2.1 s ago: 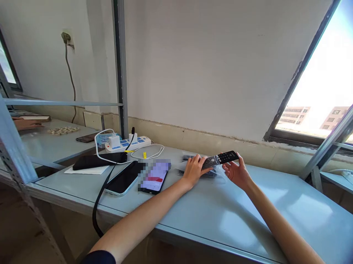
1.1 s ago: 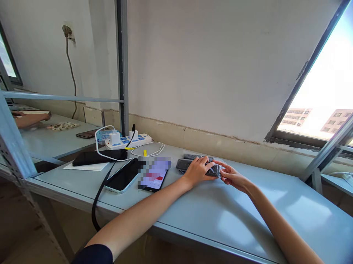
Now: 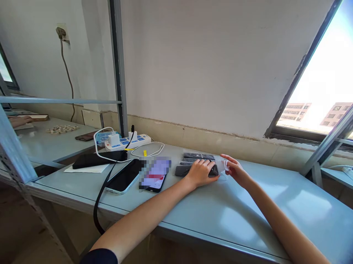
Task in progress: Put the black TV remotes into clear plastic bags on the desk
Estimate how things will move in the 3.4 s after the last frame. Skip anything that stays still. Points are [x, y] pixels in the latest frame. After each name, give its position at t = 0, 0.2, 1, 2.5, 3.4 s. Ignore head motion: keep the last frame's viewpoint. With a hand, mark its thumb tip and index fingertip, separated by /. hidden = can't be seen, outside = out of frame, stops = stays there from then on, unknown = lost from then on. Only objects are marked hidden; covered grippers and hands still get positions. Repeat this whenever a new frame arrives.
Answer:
black TV remote: [196, 172] [196, 172] [197, 179] [197, 179] [205, 178]
clear plastic bag: [205, 170] [206, 171] [208, 183] [204, 181] [214, 179]
left hand: [219, 177]/[214, 165] [219, 178]/[215, 170] [225, 191]/[229, 186] [219, 184]/[209, 162] [198, 160]/[198, 153]
right hand: [222, 163]/[217, 157] [230, 156]/[222, 156] [220, 156]/[217, 160] [213, 169]/[210, 169] [230, 170]/[225, 167]

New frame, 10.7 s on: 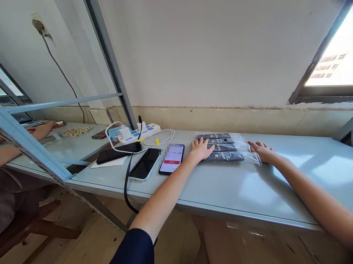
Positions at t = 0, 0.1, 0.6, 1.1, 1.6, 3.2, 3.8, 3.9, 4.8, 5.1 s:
black TV remote: [222, 156] [222, 156] [222, 156] [222, 156] [222, 156] hidden [252, 156] [253, 155] [214, 145] [217, 145]
clear plastic bag: [231, 157] [231, 157] [231, 157] [231, 157] [231, 157] hidden [255, 168] [257, 167] [220, 146] [222, 146]
black TV remote: [219, 148] [219, 148] [219, 148] [219, 148] [219, 148] hidden [262, 154] [263, 154] [258, 153] hidden
clear plastic bag: [226, 148] [226, 148] [226, 148] [226, 148] [226, 148] hidden [271, 162] [272, 160] [277, 164] [277, 164]
black TV remote: [217, 142] [217, 142] [217, 142] [217, 142] [217, 142] hidden [274, 151] [275, 150] stops
clear plastic bag: [223, 142] [223, 142] [223, 142] [223, 142] [223, 142] hidden [282, 157] [283, 156] stops
black TV remote: [213, 136] [213, 136] [213, 136] [213, 136] [213, 136] hidden [278, 146] [279, 145] stops
clear plastic bag: [220, 136] [220, 136] [220, 136] [220, 136] [220, 136] hidden [288, 153] [289, 152] stops
left hand: [213, 146]/[207, 140] [213, 146]/[207, 140] [213, 146]/[207, 140] [213, 144]/[206, 138] [212, 144]/[206, 139] [236, 156]/[237, 152] [245, 162]/[244, 158] [248, 165]/[246, 161] [217, 149]/[219, 136] [212, 150]/[214, 145]

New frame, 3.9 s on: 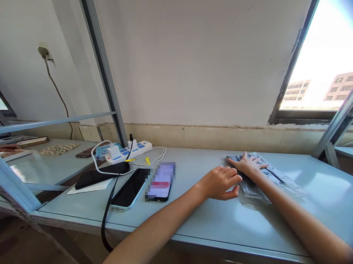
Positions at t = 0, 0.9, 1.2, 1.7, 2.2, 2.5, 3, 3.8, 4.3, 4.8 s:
black TV remote: [243, 175] [204, 165] [207, 165] [205, 165] [201, 166] [201, 166] [205, 165] [212, 157] [231, 151] [207, 157]
clear plastic bag: [248, 186] [211, 166] [213, 164] [209, 161] [207, 164] [208, 164] [212, 163] [215, 157] [206, 151] [229, 164]
left hand: [238, 186]/[236, 182] [208, 168]/[209, 154] [203, 170]/[205, 164] [206, 169]/[198, 163] [202, 170]/[201, 162] [204, 170]/[203, 160] [212, 169]/[210, 157] [202, 165]/[201, 158] [193, 148]/[193, 152] [208, 163]/[207, 164]
right hand: [227, 157]/[243, 153] [210, 169]/[201, 167] [223, 157]/[223, 159] [223, 155]/[221, 157] [223, 153]/[217, 157] [219, 159]/[217, 164] [217, 158]/[217, 164] [224, 150]/[227, 155] [243, 148]/[235, 146] [221, 155]/[220, 155]

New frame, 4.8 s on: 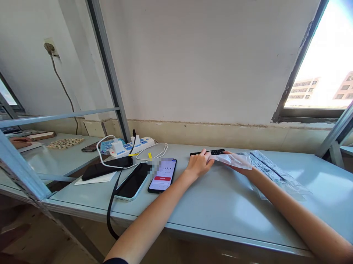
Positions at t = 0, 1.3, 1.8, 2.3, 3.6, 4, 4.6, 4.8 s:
black TV remote: [208, 153] [201, 156] stops
clear plastic bag: [230, 159] [233, 163] [249, 176] stops
black TV remote: [250, 167] [250, 167] [250, 167] [250, 167] [235, 156] [225, 166] [211, 154] [202, 155]
clear plastic bag: [261, 183] [261, 183] [261, 183] [261, 183] [241, 165] [236, 174] [219, 152] [211, 153]
left hand: [209, 159]/[208, 160] [198, 159]/[198, 152] [205, 166]/[200, 156] [206, 165]/[199, 155] [236, 188]/[236, 180] [212, 161]/[219, 149] [204, 161]/[203, 153] [205, 159]/[198, 152]
right hand: [222, 152]/[222, 152] [230, 153]/[225, 148] [237, 156]/[236, 158] [235, 157]/[236, 159] [228, 146]/[225, 155] [213, 154]/[208, 155] unknown

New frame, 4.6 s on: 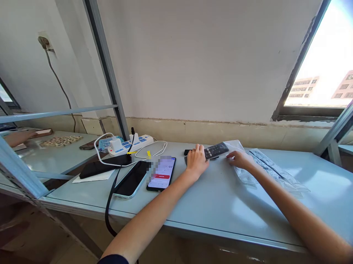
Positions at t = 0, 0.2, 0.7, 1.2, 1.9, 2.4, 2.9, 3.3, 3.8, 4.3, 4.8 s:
black TV remote: [210, 153] [202, 153] [199, 152] [206, 152] [204, 152] [211, 147] [213, 150] [215, 153] [206, 157] [205, 159] [201, 158]
clear plastic bag: [219, 150] [211, 151] [207, 150] [213, 151] [211, 152] [214, 146] [209, 145] [198, 134] [202, 137] [212, 140] [233, 162]
left hand: [203, 159]/[203, 152] [205, 157]/[197, 150] [206, 156]/[195, 150] [211, 156]/[208, 146] [208, 157]/[207, 146] [203, 153]/[201, 147] [193, 145]/[196, 148] [190, 146]/[191, 151] [192, 149]/[192, 153] [196, 150]/[196, 151] [215, 165]/[212, 162]

